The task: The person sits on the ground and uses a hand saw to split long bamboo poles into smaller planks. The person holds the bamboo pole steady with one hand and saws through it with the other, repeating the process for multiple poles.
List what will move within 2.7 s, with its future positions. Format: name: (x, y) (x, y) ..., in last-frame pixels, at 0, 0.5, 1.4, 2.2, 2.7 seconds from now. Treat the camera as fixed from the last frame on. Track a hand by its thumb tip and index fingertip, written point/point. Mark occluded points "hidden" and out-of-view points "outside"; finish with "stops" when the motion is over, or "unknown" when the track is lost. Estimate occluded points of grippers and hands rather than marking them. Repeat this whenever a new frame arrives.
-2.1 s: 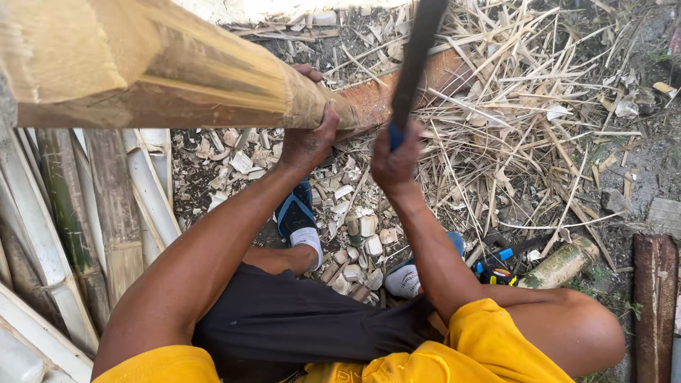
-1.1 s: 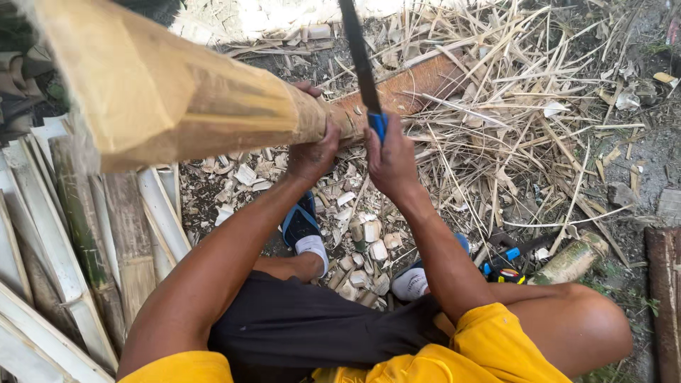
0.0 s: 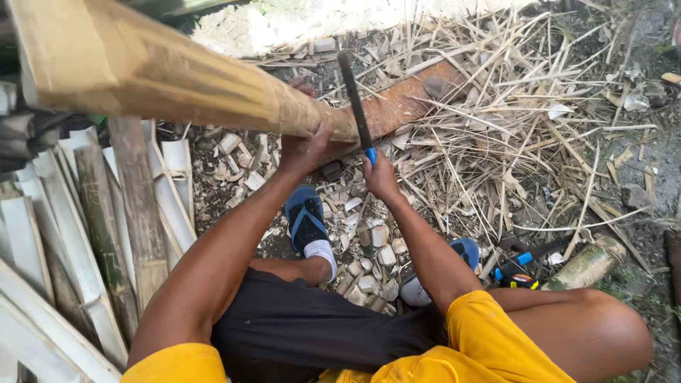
machete with blue handle: (356, 109) (362, 135) (279, 146) (289, 182) (299, 165)
tan shaved bamboo plank: (229, 87) (114, 90) (29, 83) hidden hidden
brown split bamboo plank: (143, 218) (143, 218) (143, 218) (143, 218) (113, 237)
left hand: (327, 116)/(301, 80) (122, 97)/(56, 76) (2, 132)/outside (214, 250)/(172, 253) (195, 253)/(166, 246)
right hand: (366, 158)/(373, 158) (375, 182)/(383, 179) (326, 178)/(329, 173) (356, 212)/(358, 209) (359, 207)/(362, 206)

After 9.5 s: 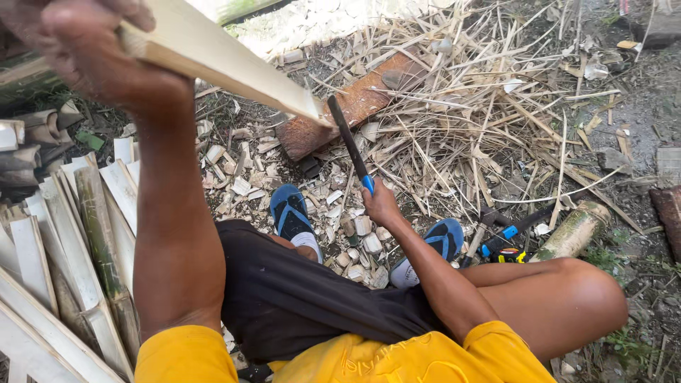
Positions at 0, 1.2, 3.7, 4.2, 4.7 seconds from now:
machete with blue handle: (350, 144) (309, 81) (327, 115) (319, 58) (307, 102)
brown split bamboo plank: (239, 69) (269, 81) hidden hidden (214, 66)
left hand: (73, 10)/(129, 17) (185, 71)/(232, 66) unknown
right hand: (363, 187)/(371, 185) (342, 162)/(351, 141) (336, 137)/(346, 121) (331, 126)/(340, 108) (341, 165)/(348, 154)

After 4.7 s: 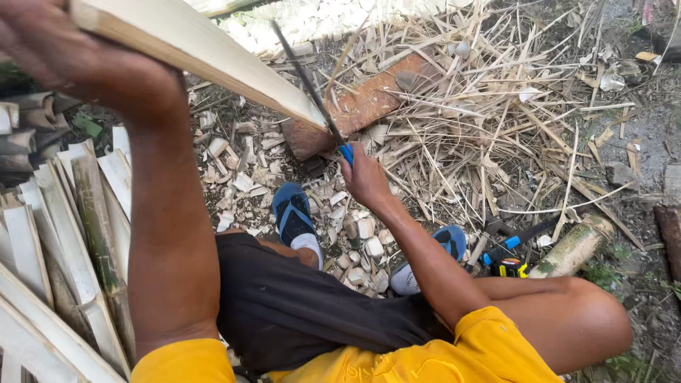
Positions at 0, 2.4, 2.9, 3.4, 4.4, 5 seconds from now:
machete with blue handle: (316, 98) (356, 147) (315, 112) (323, 117) (342, 117) (326, 107)
brown split bamboo plank: (229, 64) hidden hidden (237, 71) (274, 71) (275, 69)
right hand: (347, 164)/(355, 153) (358, 165)/(361, 175) (334, 161)/(334, 172) (328, 146)/(330, 160) (353, 171)/(356, 178) (332, 165)/(340, 158)

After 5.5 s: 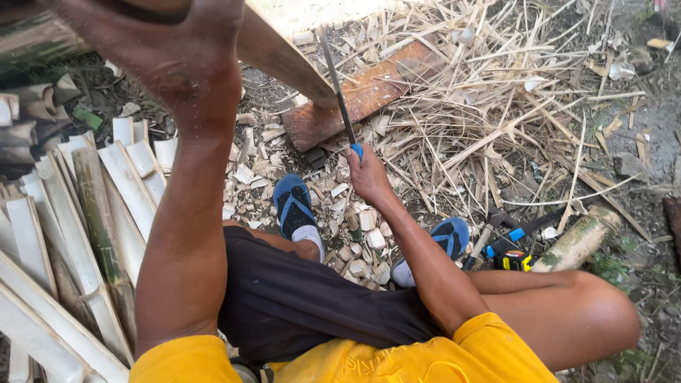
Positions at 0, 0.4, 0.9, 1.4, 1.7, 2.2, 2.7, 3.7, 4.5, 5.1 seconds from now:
machete with blue handle: (340, 98) (350, 126) (330, 103) (319, 90) (333, 107) (350, 124) (363, 137) (358, 74) (339, 97) (355, 89)
brown split bamboo plank: (279, 55) (271, 55) (245, 56) (235, 56) (236, 66) (249, 51) (265, 47) (211, 104) (198, 108) (204, 107)
left hand: (210, 29)/outside (193, 42)/outside (191, 75)/outside (134, 36)/outside (146, 37)/(83, 8) (159, 16)/outside (300, 91)/(302, 71) (298, 109)/(262, 65) (297, 109)/(268, 71) (308, 106)/(276, 65)
right hand: (346, 146)/(351, 151) (357, 167)/(363, 169) (344, 163)/(351, 160) (340, 156)/(347, 158) (350, 154)/(357, 155) (362, 166)/(365, 172) (372, 186)/(375, 177) (364, 134)/(370, 116) (355, 135)/(362, 125) (356, 132)/(361, 125)

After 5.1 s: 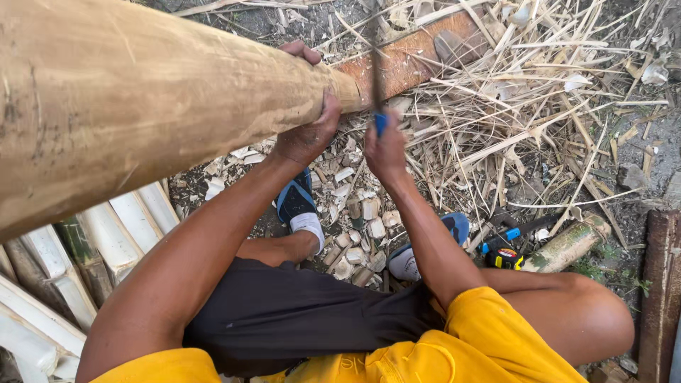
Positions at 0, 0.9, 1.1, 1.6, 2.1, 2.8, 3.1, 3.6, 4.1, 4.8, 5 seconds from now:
machete with blue handle: (377, 74) (361, 65) (355, 82) (365, 111) (377, 124) (324, 64) (300, 63) (306, 67) (308, 46) (244, 57) (342, 87)
brown split bamboo plank: (208, 94) (210, 100) (240, 50) outside (314, 54) (243, 32) (216, 31) (209, 44) (189, 40) (177, 39) (183, 48)
left hand: (330, 99)/(301, 50) (318, 106)/(293, 64) (327, 81)/(296, 31) outside outside outside (156, 2)/outside (143, 7)/outside (129, 21)/outside (123, 21)/outside (111, 28)/outside
right hand: (372, 124)/(377, 116) (371, 137)/(381, 130) (369, 144)/(379, 138) (375, 169)/(384, 161) (379, 177)/(384, 175) (341, 150)/(335, 151) (319, 141)/(323, 138) (319, 129)/(326, 132) (326, 123)/(332, 132) (311, 154)/(318, 139) (348, 128)/(348, 142)

